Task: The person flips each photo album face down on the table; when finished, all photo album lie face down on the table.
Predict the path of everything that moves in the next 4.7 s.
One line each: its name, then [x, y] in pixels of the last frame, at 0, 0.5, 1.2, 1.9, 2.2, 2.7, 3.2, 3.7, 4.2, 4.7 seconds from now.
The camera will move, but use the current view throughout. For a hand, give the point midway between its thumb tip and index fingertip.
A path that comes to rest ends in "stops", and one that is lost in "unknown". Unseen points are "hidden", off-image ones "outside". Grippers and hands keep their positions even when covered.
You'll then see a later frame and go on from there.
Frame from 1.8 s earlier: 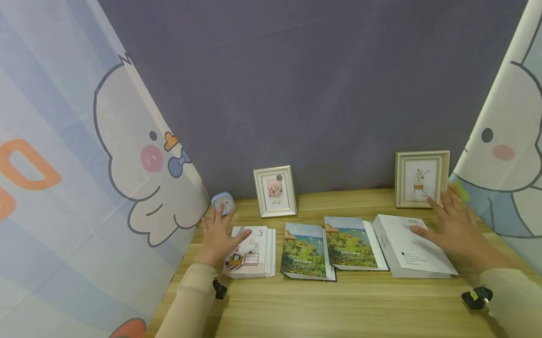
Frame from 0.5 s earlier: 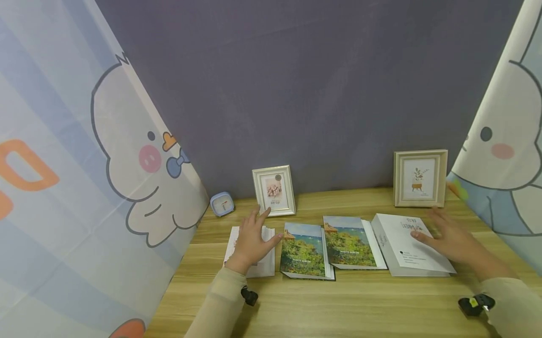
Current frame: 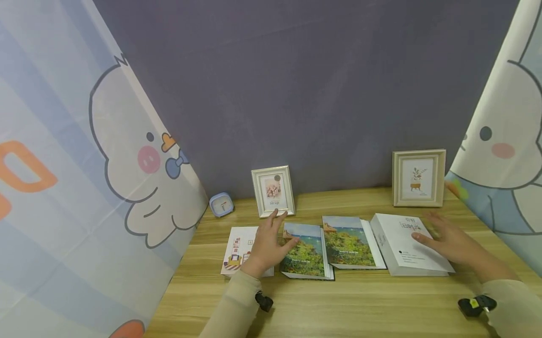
left hand: [293, 227] [312, 229] [340, 231] [356, 232] [363, 236] [376, 242] [388, 249] [395, 258] [399, 263] [398, 254]
right hand: [427, 227] [425, 228] [421, 236] stops

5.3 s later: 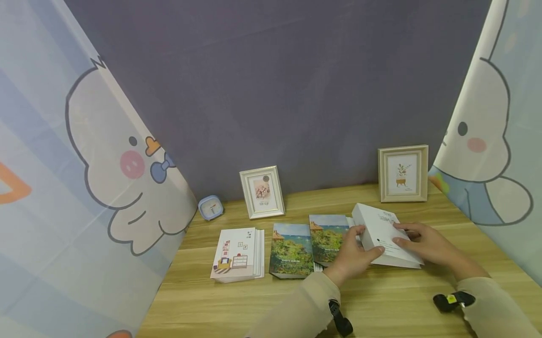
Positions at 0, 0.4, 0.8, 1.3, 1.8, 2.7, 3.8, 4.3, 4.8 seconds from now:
left hand: [378, 241] [376, 240] [376, 238] [383, 246] [384, 246] [386, 252] [390, 246] [389, 242] [383, 237]
right hand: [400, 237] [399, 236] [402, 233] [405, 231] [412, 228] [417, 221] [408, 230] [404, 237] [399, 243]

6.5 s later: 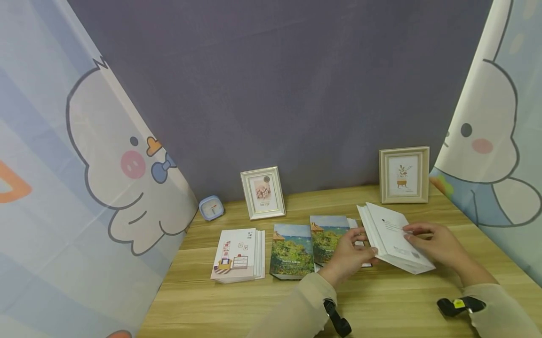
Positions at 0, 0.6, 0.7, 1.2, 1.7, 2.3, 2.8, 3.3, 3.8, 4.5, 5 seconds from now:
left hand: [378, 244] [379, 249] [378, 249] [380, 249] [386, 252] [393, 259] [398, 263] [399, 265] [398, 261] [382, 247] [366, 248]
right hand: [410, 238] [415, 234] [416, 235] [420, 234] [423, 232] [426, 231] [426, 231] [427, 232] [426, 231] [430, 226] [422, 222]

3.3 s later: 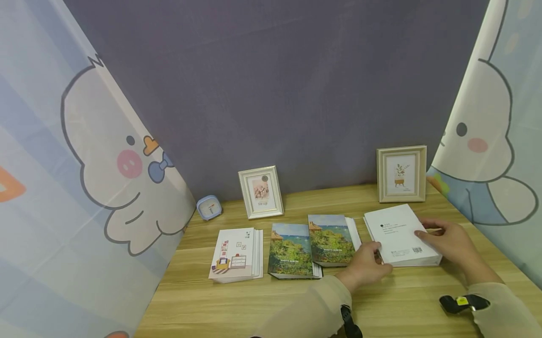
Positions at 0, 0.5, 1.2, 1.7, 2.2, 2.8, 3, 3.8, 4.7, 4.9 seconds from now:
left hand: [396, 264] [396, 260] [379, 246] [364, 247] [352, 251] [334, 251] [329, 250] [318, 248] [318, 255] [318, 257]
right hand: [425, 230] [423, 230] [427, 224] [419, 221] [407, 223] [387, 232] [382, 234] [360, 248] [355, 259] [356, 260]

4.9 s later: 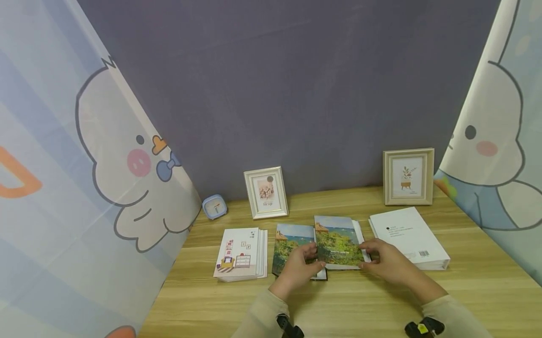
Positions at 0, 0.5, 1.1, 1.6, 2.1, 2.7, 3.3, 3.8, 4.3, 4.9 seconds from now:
right hand: [360, 262] [360, 262] [359, 263] [357, 264] [356, 260] [359, 259] [363, 254] [365, 254] stops

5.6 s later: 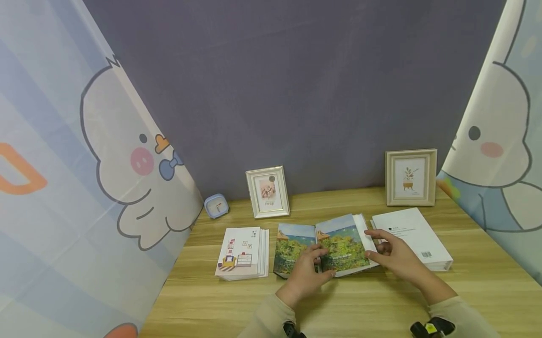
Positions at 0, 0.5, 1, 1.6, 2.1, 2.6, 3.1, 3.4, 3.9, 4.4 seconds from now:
left hand: [335, 266] [341, 268] [344, 267] [349, 268] [350, 267] [348, 262] [341, 257] [340, 258] [335, 256] [327, 251]
right hand: [369, 246] [375, 239] [373, 241] [366, 249] [363, 253] [360, 256] [358, 262] stops

